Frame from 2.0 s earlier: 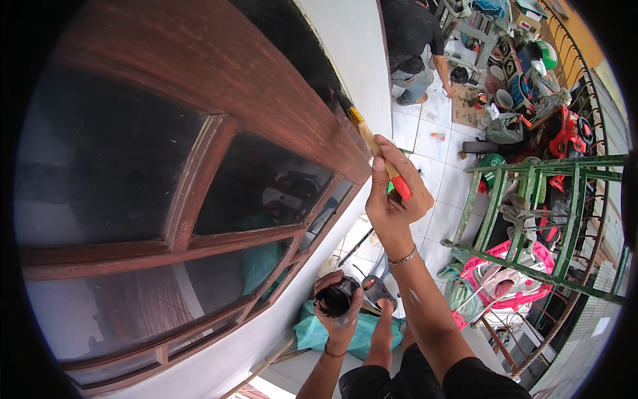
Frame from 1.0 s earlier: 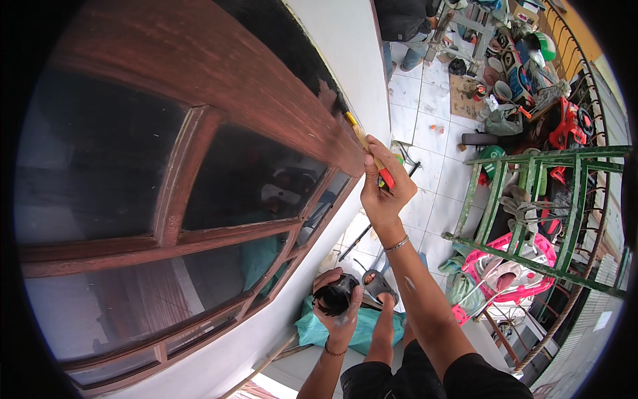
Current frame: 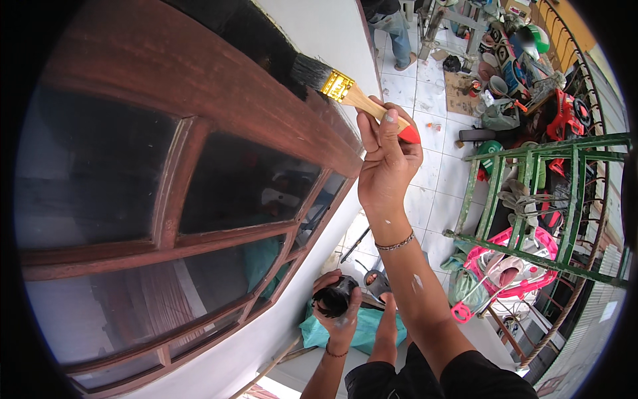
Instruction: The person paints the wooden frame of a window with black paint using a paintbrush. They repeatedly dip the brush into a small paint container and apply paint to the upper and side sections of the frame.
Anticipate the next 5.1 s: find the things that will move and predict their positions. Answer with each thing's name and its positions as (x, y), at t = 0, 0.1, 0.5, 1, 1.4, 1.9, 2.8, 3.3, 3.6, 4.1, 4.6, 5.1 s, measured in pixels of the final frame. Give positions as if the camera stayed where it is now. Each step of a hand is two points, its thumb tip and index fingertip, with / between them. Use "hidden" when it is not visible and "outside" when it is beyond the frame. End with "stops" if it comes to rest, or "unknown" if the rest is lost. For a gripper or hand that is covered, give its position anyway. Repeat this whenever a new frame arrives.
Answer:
wooden paintbrush with red tip: (356, 98) (348, 104) (366, 128) (352, 123) (349, 116) (354, 127) (342, 116) (346, 117) (339, 111) (369, 139) (350, 108) (331, 104)
right hand: (395, 112)/(383, 104) (385, 116)/(375, 111) (391, 134)/(384, 129) (380, 132)/(373, 128) (383, 127)/(373, 123) (381, 136)/(375, 133) (362, 121)/(360, 114) (369, 123)/(365, 117) (358, 112)/(354, 108) (388, 139)/(382, 136) (373, 111)/(363, 108) (348, 113)/(344, 108)

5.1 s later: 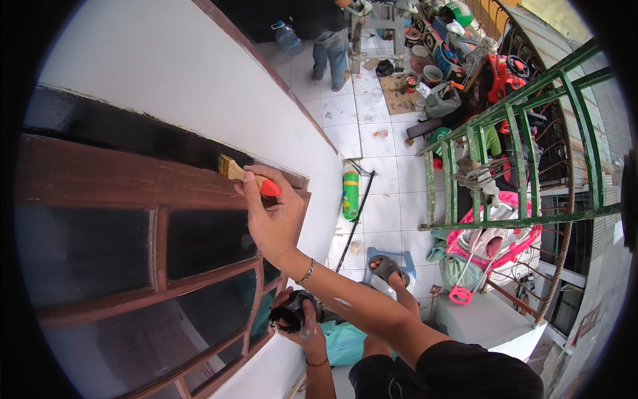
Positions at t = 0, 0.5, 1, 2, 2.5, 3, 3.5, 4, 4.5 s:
wooden paintbrush with red tip: (239, 173) (426, 245) (476, 288) outside outside outside outside outside outside
small cup of black paint: (290, 315) (295, 340) (302, 364) (343, 386) (339, 389) (317, 389) (315, 384) (316, 388) outside
left hand: (307, 301)/(285, 296) (318, 329)/(296, 322) (330, 360)/(310, 349) (370, 385)/(341, 380) (363, 384)/(335, 384) (343, 384)/(315, 381) (341, 381)/(313, 374) (339, 382)/(314, 376) (333, 396)/(304, 393)
right hand: (251, 175)/(250, 171) (440, 242)/(436, 237) (503, 291)/(495, 281) outside outside outside outside outside outside

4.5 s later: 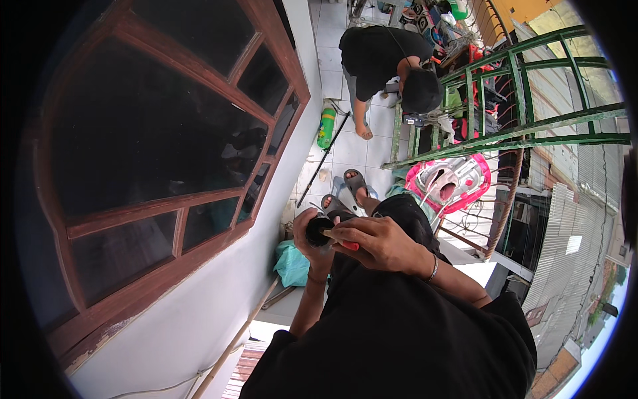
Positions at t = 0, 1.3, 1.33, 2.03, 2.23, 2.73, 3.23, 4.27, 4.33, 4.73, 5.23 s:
wooden paintbrush with red tip: (334, 235) (322, 248) (322, 246) (344, 217) (337, 214) (338, 201) (344, 191) hidden hidden hidden (322, 209)
small cup of black paint: (319, 230) (316, 222) (315, 221) (322, 202) (320, 197) (312, 186) (309, 177) hidden hidden hidden (292, 206)
left hand: (338, 221)/(315, 212) (329, 215)/(309, 208) (328, 213)/(308, 207) (338, 195)/(316, 185) (338, 195)/(316, 184) (331, 180)/(311, 178) (313, 169)/(303, 165) (300, 141)/(283, 139) (299, 141)/(282, 138) (300, 146)/(282, 144) (316, 190)/(293, 185)
right hand: (345, 250)/(335, 233) (341, 265)/(323, 258) (341, 266)/(323, 260) (357, 237)/(347, 223) (354, 243)/(340, 235) (356, 229)/(333, 219) (363, 226)/(346, 210) (326, 168)/(319, 164) (327, 166)/(320, 163) (341, 170)/(330, 164) (339, 217)/(326, 197)

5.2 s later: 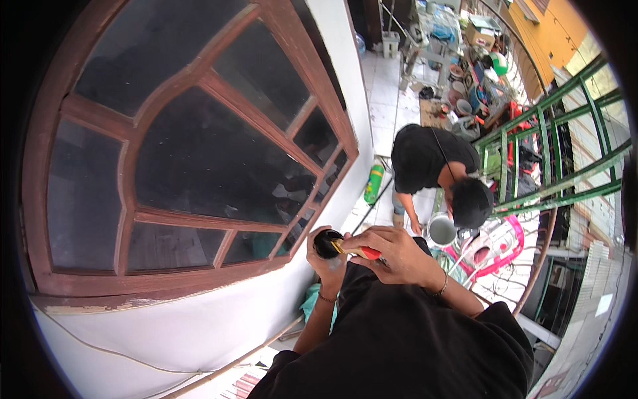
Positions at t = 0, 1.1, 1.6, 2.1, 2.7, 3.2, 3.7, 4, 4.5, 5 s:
wooden paintbrush with red tip: (349, 247) (401, 208) (406, 151) (376, 127) (371, 134) (371, 140) (373, 144) (371, 135) stops
small cup of black paint: (328, 244) (365, 210) (364, 178) (360, 204) (359, 208) stops
left hand: (351, 235)/(333, 227) (385, 207)/(370, 197) (378, 174)/(366, 170) (373, 200)/(361, 193) (372, 204)/(359, 197) stops
right hand: (361, 258)/(354, 239) (407, 220)/(414, 211) (416, 156)/(422, 152) (386, 131)/(388, 130) (379, 138)/(380, 138) (378, 143)/(379, 143) (382, 147)/(384, 147) (375, 136)/(378, 136) stops

